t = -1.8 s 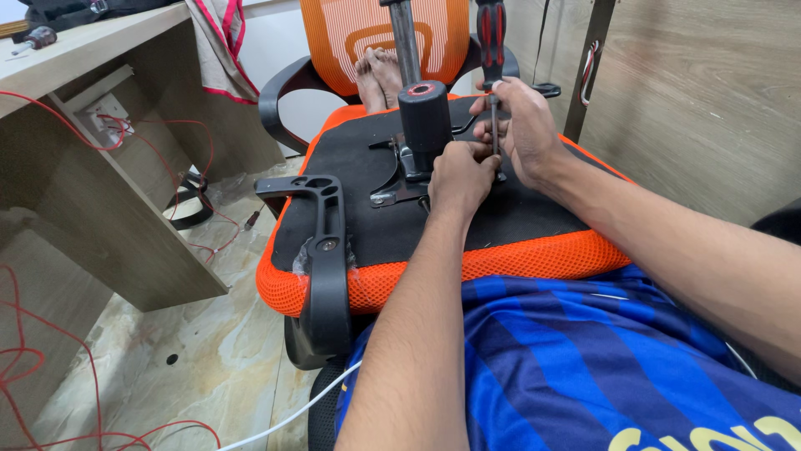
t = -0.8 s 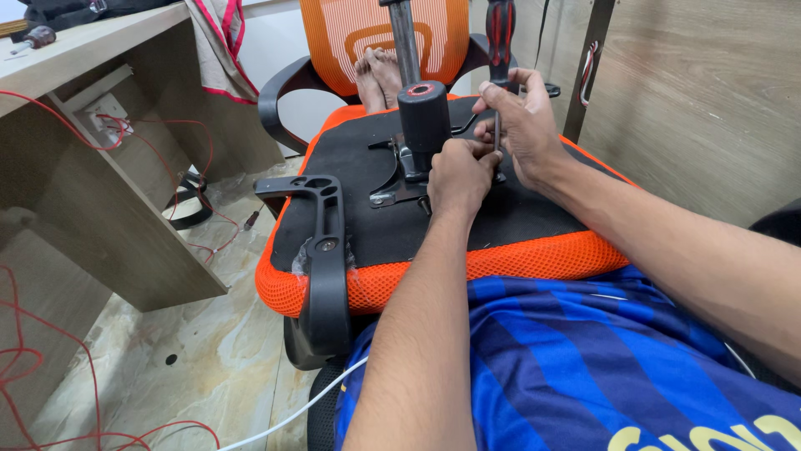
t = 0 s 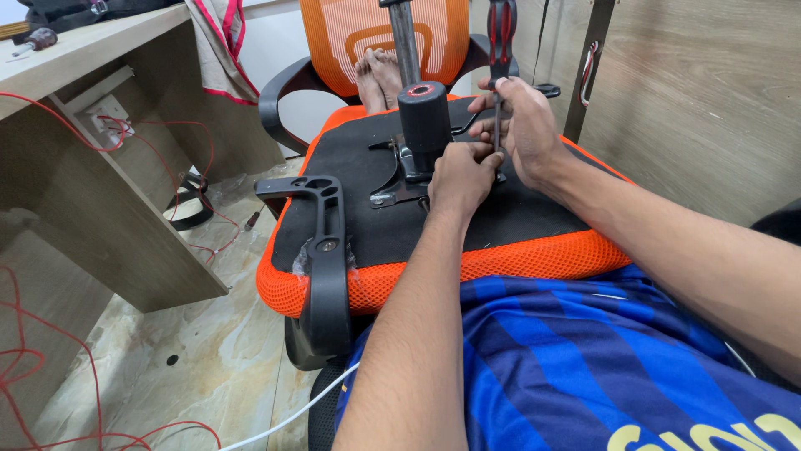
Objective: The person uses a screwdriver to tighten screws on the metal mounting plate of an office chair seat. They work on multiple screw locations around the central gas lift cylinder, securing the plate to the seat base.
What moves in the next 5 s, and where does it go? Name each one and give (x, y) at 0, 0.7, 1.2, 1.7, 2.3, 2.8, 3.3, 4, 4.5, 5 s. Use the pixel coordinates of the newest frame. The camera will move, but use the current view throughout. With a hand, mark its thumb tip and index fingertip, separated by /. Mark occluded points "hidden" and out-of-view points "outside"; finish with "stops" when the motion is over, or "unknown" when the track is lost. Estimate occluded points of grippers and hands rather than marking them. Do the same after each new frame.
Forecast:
red and black screwdriver: (499, 76) (510, 74) (499, 75) (482, 77) (504, 77) (517, 71) stops
left hand: (499, 156)/(495, 153) (500, 157)/(493, 153) (497, 157)/(492, 154) (504, 157)/(490, 160) (510, 182)/(502, 167) (502, 190)/(516, 180) (497, 192)/(513, 167) (491, 192)/(509, 171) (489, 178)/(499, 166) (481, 182)/(480, 164)
right hand: (504, 80)/(482, 82) (503, 80)/(501, 74) (496, 80)/(503, 74) (486, 90)/(482, 85) (516, 75)/(493, 89) (530, 72)/(510, 85) stops

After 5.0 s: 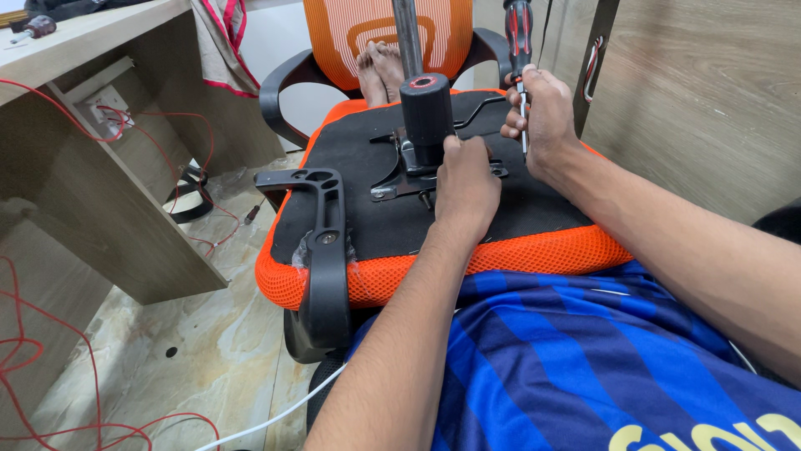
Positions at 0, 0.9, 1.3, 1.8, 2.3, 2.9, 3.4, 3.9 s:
red and black screwdriver: (519, 65) (520, 65) (520, 65) (521, 66) (521, 65) (522, 65) (529, 64) (542, 58)
left hand: (485, 176)/(484, 158) (506, 168)/(509, 158) (497, 176)/(509, 173) (507, 184)/(510, 178) (501, 188)/(490, 168) (437, 195)/(427, 177) (467, 170)/(462, 160) (495, 155)/(494, 141)
right hand: (532, 66)/(517, 83) (532, 65)/(515, 82) (532, 66)/(514, 82) (533, 66)/(517, 83) (533, 66)/(515, 83) (533, 66)/(516, 83) (533, 62)/(519, 77) (537, 60)/(535, 62)

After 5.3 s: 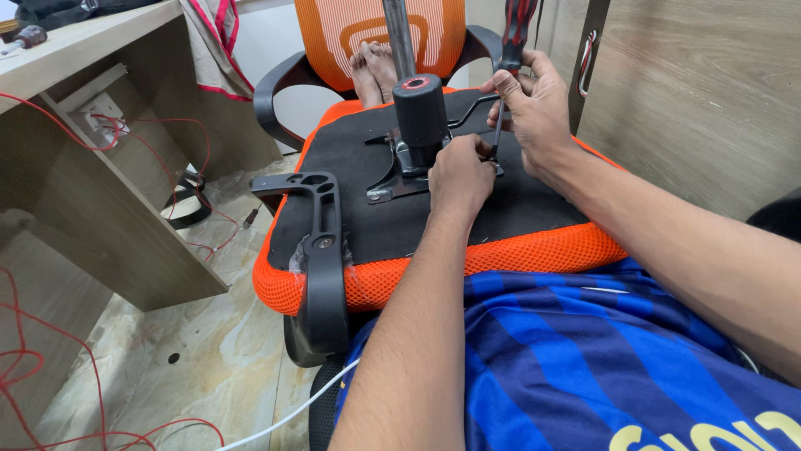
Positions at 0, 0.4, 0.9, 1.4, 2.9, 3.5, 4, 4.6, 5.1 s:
red and black screwdriver: (509, 63) (510, 62) (505, 65) (485, 66) (493, 61) (491, 62) (478, 64) (490, 64) (491, 63)
left hand: (491, 166)/(489, 152) (491, 167)/(490, 154) (506, 148)/(496, 146) (497, 139)/(496, 138) (493, 145)/(498, 141) (495, 145)/(496, 141) (494, 143)/(495, 138) (499, 146)/(494, 144) (501, 148)/(496, 147)
right hand: (497, 71)/(507, 53) (497, 72)/(506, 53) (488, 81)/(508, 64) (487, 81)/(483, 69) (503, 66)/(483, 68) (493, 67)/(487, 66) (485, 73)/(479, 66) (484, 77)/(495, 65) (488, 75)/(495, 66)

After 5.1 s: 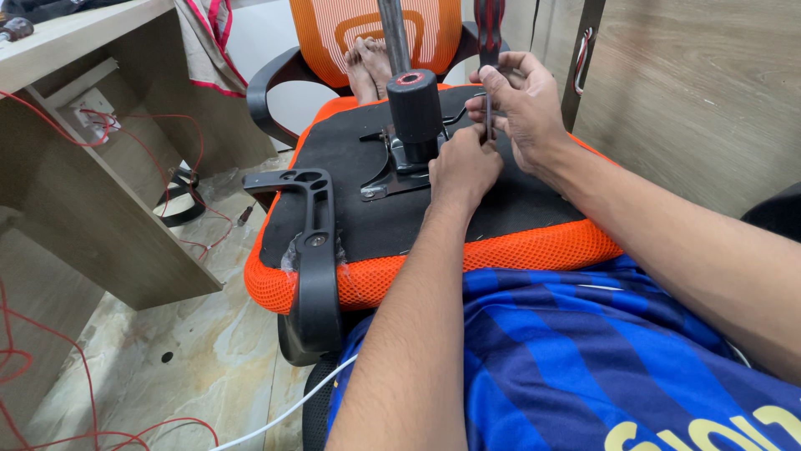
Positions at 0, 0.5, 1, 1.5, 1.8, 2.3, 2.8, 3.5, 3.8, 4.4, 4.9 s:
right hand: (486, 70)/(494, 61) (488, 66)/(485, 63) (494, 61)/(488, 67) (497, 65)/(485, 68) (485, 71)/(502, 58) (478, 78)/(492, 66) (484, 75)/(500, 65) (488, 71)/(481, 71) (471, 80)/(488, 67) (488, 72)/(491, 67) (488, 79)/(487, 68)

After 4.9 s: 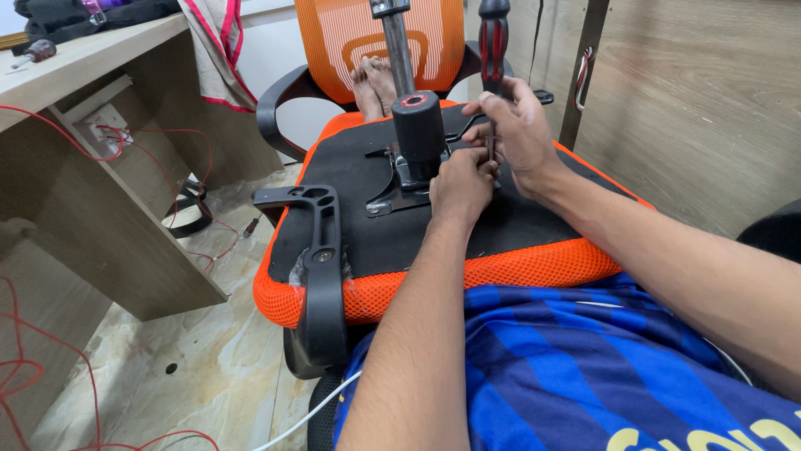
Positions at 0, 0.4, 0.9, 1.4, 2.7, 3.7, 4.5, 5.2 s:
right hand: (489, 100)/(489, 89) (476, 103)/(490, 89) (481, 101)/(483, 93) (485, 100)/(507, 86) (478, 104)/(474, 91) (472, 102)/(484, 96) (483, 98)/(480, 95) (474, 104)/(487, 92)

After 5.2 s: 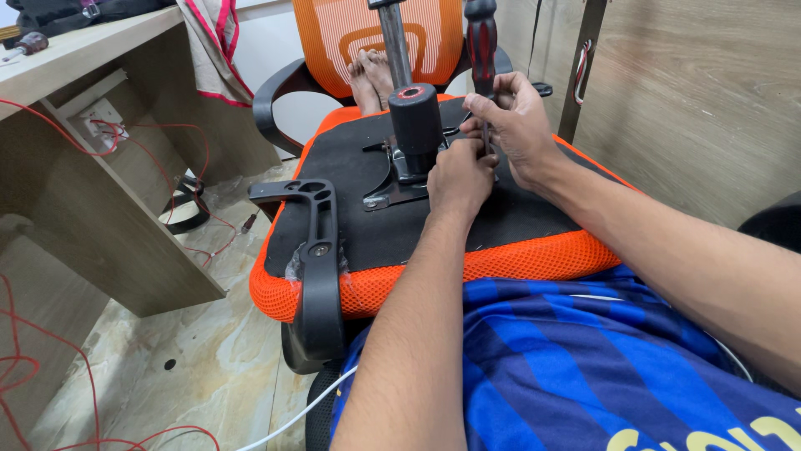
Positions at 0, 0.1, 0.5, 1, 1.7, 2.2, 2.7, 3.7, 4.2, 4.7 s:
right hand: (471, 96)/(485, 84) (486, 95)/(478, 88) (474, 98)/(480, 86) (479, 93)/(486, 86) (496, 81)/(477, 84) (473, 92)/(480, 88) (475, 93)/(488, 90) (471, 95)/(482, 88) (484, 87)/(468, 86) (469, 98)/(486, 86)

